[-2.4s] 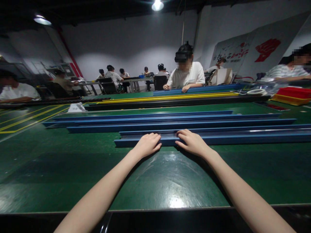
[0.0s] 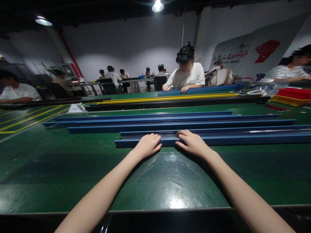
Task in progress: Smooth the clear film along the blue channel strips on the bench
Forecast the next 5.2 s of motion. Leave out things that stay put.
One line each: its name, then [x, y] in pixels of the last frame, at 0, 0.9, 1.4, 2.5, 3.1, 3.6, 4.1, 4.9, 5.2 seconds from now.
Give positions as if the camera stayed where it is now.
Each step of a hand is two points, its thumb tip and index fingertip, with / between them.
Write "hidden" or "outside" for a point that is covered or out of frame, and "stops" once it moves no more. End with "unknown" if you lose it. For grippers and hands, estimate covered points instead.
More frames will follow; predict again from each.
long blue channel strip: [214, 137] [214, 137] [214, 137] [214, 138] [212, 138] [209, 138] [207, 138] [198, 137] [197, 138]
left hand: [161, 145]/[160, 141] [161, 145]/[160, 141] [161, 144]/[160, 142] [160, 143]/[158, 141] [152, 144]/[144, 144] [149, 144]/[141, 145] [147, 144]/[138, 145] [140, 145]/[132, 144] [141, 145]/[133, 144]
right hand: [177, 143]/[177, 140] [177, 142]/[176, 140] [177, 143]/[176, 140] [177, 142]/[180, 141] [177, 142]/[180, 142] [177, 142]/[180, 141] [177, 142]/[181, 142] [169, 142]/[171, 142] [162, 142]/[166, 143]

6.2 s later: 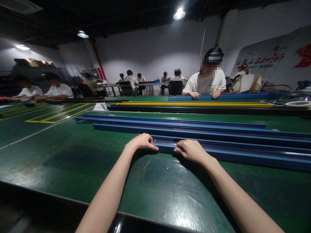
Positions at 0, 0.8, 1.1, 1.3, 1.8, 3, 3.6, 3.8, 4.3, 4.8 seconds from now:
long blue channel strip: [224, 151] [226, 153] [224, 153] [225, 153] [228, 153] [257, 155] [247, 153] [237, 151] [228, 149] [218, 147]
left hand: [158, 150]/[150, 148] [163, 152]/[155, 149] [163, 152]/[153, 149] [160, 151]/[151, 149] [159, 152]/[150, 149] [210, 144]/[201, 143] [187, 140]/[182, 141] [175, 139]/[173, 139] [177, 138]/[174, 136] [190, 138]/[186, 139]
right hand: [175, 149]/[180, 152] [186, 150]/[191, 154] [182, 151]/[187, 154] [182, 151]/[187, 154] [183, 151]/[187, 153] [224, 154]/[222, 142] [213, 150]/[211, 140] [223, 151]/[221, 140] [212, 148]/[211, 139] [201, 146]/[201, 136]

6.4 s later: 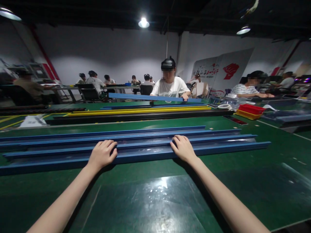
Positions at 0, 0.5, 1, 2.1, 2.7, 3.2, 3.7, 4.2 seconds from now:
long blue channel strip: [145, 151] [146, 145] [149, 135] [143, 132] [132, 153] stops
long blue channel strip: [114, 135] [114, 135] [114, 135] [114, 135] [127, 124] [130, 122] [119, 118] [105, 150]
left hand: [116, 148]/[118, 145] [116, 145]/[117, 143] [115, 138]/[117, 138] [124, 133]/[121, 135] [135, 133]/[137, 124] [132, 131]/[134, 122] [120, 128]/[123, 117] [109, 161]/[117, 141]
right hand: [171, 142]/[172, 141] [169, 140]/[170, 140] [164, 135]/[165, 135] [166, 131]/[169, 135] [161, 130]/[159, 124] [158, 127]/[158, 120] [151, 124]/[153, 113] [151, 153]/[155, 136]

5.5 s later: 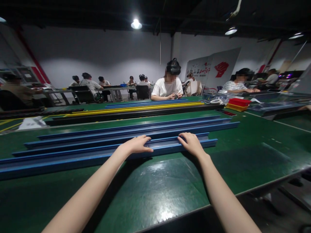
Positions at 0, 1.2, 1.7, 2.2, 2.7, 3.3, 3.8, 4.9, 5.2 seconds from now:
clear plastic film sheet: [158, 176] [158, 176] [158, 176] [158, 176] [158, 176] [158, 176] [159, 174] [153, 151] [155, 147]
left hand: [152, 151]/[151, 138] [161, 139]/[157, 140] [154, 140]/[151, 140] [153, 143]/[152, 139] [155, 144]/[157, 143] [162, 170]/[159, 162] [161, 167]/[158, 164] [155, 147]/[154, 147] [153, 147]/[159, 138]
right hand: [179, 137]/[179, 137] [174, 144]/[175, 135] [176, 143]/[179, 133] [176, 144]/[178, 135] [176, 144]/[178, 135] [176, 145]/[178, 135] [176, 144]/[179, 135] [165, 146]/[164, 149] [173, 143]/[169, 143]

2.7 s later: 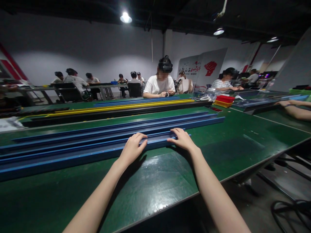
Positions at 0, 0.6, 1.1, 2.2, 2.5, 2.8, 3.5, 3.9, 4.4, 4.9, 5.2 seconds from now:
clear plastic film sheet: [152, 170] [152, 170] [152, 169] [145, 148] [146, 144] [148, 142] [150, 143] stops
left hand: [146, 140]/[149, 140] [154, 165]/[151, 158] [153, 163]/[150, 160] [146, 143]/[145, 144] [144, 143]/[150, 134] [146, 145]/[150, 134] [147, 148]/[148, 137] [153, 150]/[152, 141] [152, 151]/[150, 139] [149, 148]/[149, 139] [148, 148]/[146, 138]
right hand: [168, 140]/[170, 131] [168, 140]/[170, 131] [167, 140]/[170, 131] [156, 143]/[156, 145] [164, 139]/[161, 139] [171, 135]/[167, 133] [167, 134]/[166, 132] [167, 133]/[167, 131] [172, 132]/[172, 128] [165, 135]/[164, 131] [167, 134]/[166, 131]

